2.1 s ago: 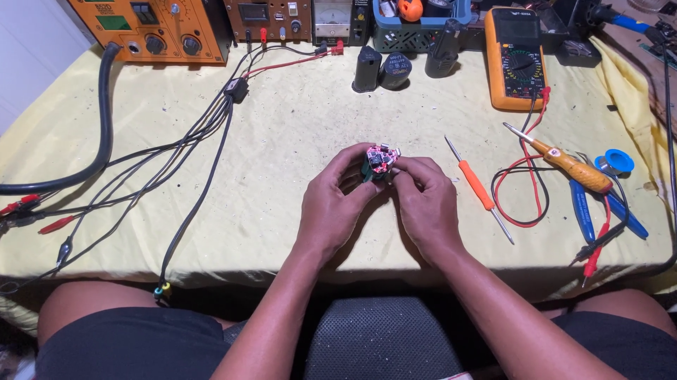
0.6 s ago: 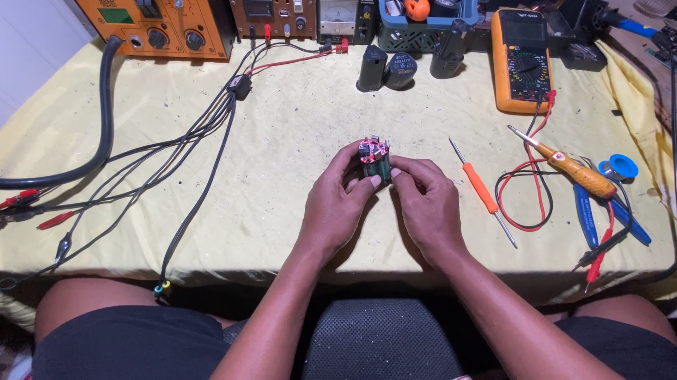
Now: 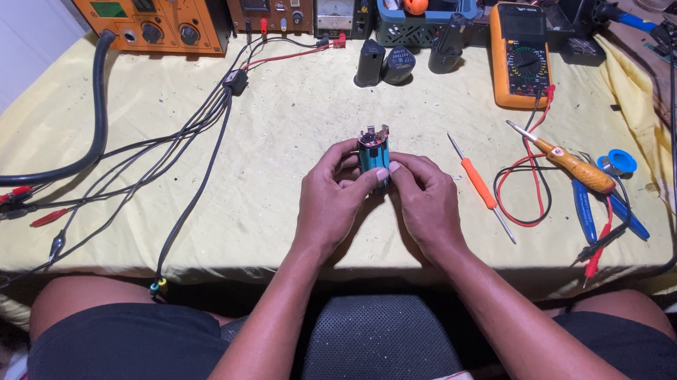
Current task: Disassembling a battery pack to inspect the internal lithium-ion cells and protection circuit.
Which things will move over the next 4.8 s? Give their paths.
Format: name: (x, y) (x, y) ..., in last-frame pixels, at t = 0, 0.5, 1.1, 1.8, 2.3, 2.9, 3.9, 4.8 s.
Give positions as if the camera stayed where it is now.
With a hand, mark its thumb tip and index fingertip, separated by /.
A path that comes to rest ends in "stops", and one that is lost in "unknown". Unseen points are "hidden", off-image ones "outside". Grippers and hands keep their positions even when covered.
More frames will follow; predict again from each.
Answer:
left hand: (386, 171)/(366, 139) (394, 181)/(369, 151) (382, 185)/(371, 158) (379, 185)/(371, 158) (382, 186)/(370, 157) (386, 186)/(368, 158) (387, 183)/(364, 158) (389, 179)/(356, 159)

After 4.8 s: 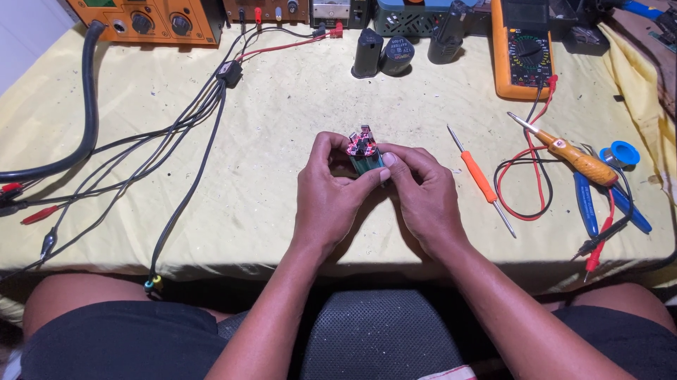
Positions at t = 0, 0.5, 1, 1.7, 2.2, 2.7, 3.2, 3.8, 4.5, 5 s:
teal lithium-ion cell pack with circuit board: (365, 152) (367, 152) (369, 152) (370, 152) (363, 155) (351, 148) (353, 149) (364, 162) (363, 162) (367, 156)
left hand: (387, 173)/(353, 153) (388, 175)/(358, 149) (390, 174)/(362, 147) (389, 174)/(366, 143) (379, 164)/(351, 137) (351, 147)/(313, 115) (356, 156)/(327, 126) (361, 176)/(338, 145) (352, 172)/(334, 142) (357, 168)/(339, 131)
right hand: (388, 154)/(377, 140) (387, 156)/(375, 145) (390, 155)/(375, 145) (392, 155)/(375, 148) (390, 157)/(374, 147) (391, 157)/(373, 152) (360, 182)/(371, 154) (380, 180)/(385, 144) (380, 180)/(386, 144) (385, 174)/(390, 139)

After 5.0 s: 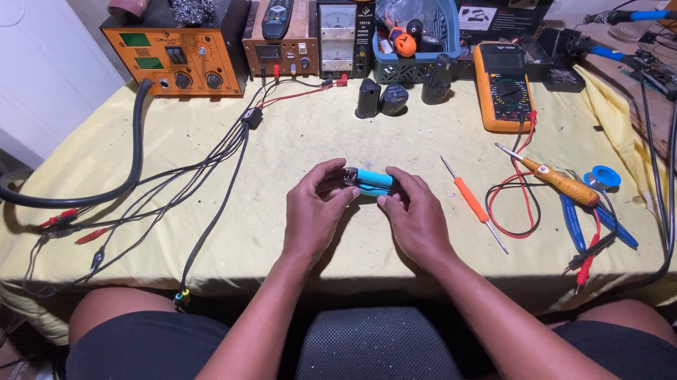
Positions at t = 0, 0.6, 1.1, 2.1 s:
teal lithium-ion cell pack with circuit board: (369, 183) (366, 173) (357, 178) (354, 181)
left hand: (360, 192)/(344, 162) (357, 168)/(347, 145) (341, 174)/(338, 157) (333, 179)/(331, 166)
right hand: (385, 197)/(389, 168) (383, 197)/(385, 172) (379, 198)/(381, 175) (373, 204)/(377, 185)

